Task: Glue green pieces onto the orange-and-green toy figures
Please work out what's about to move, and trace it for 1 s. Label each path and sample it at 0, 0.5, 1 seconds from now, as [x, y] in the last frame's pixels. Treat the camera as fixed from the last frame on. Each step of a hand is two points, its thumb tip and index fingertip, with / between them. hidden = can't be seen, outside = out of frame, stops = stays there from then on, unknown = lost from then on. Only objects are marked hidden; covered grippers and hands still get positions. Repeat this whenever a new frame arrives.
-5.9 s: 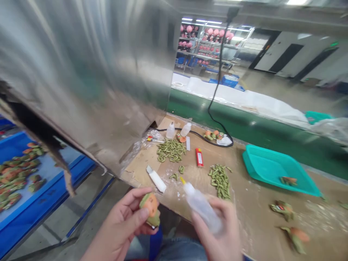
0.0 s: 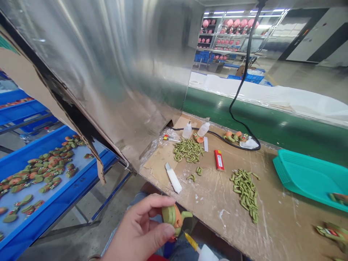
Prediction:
orange-and-green toy figure: [173, 220] [176, 224] [171, 211]
left hand: [175, 224]/[173, 202] [179, 222]/[179, 204] [174, 201]/[172, 192]

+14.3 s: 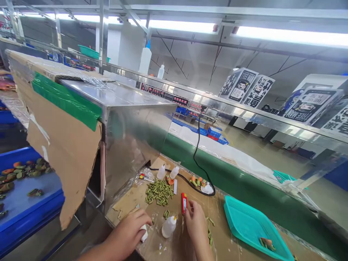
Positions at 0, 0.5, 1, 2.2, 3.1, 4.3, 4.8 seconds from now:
red lighter: [184, 203] [198, 218] [193, 226] [179, 227] stops
white utility knife: [143, 231] [139, 217] stops
left hand: [143, 232]/[150, 233] [168, 222]/[170, 218] [168, 242]/[172, 218] [172, 236]/[174, 221] stops
right hand: [184, 209]/[185, 204] [194, 219]/[191, 216] [187, 224]/[185, 220] [184, 217]/[181, 226] stops

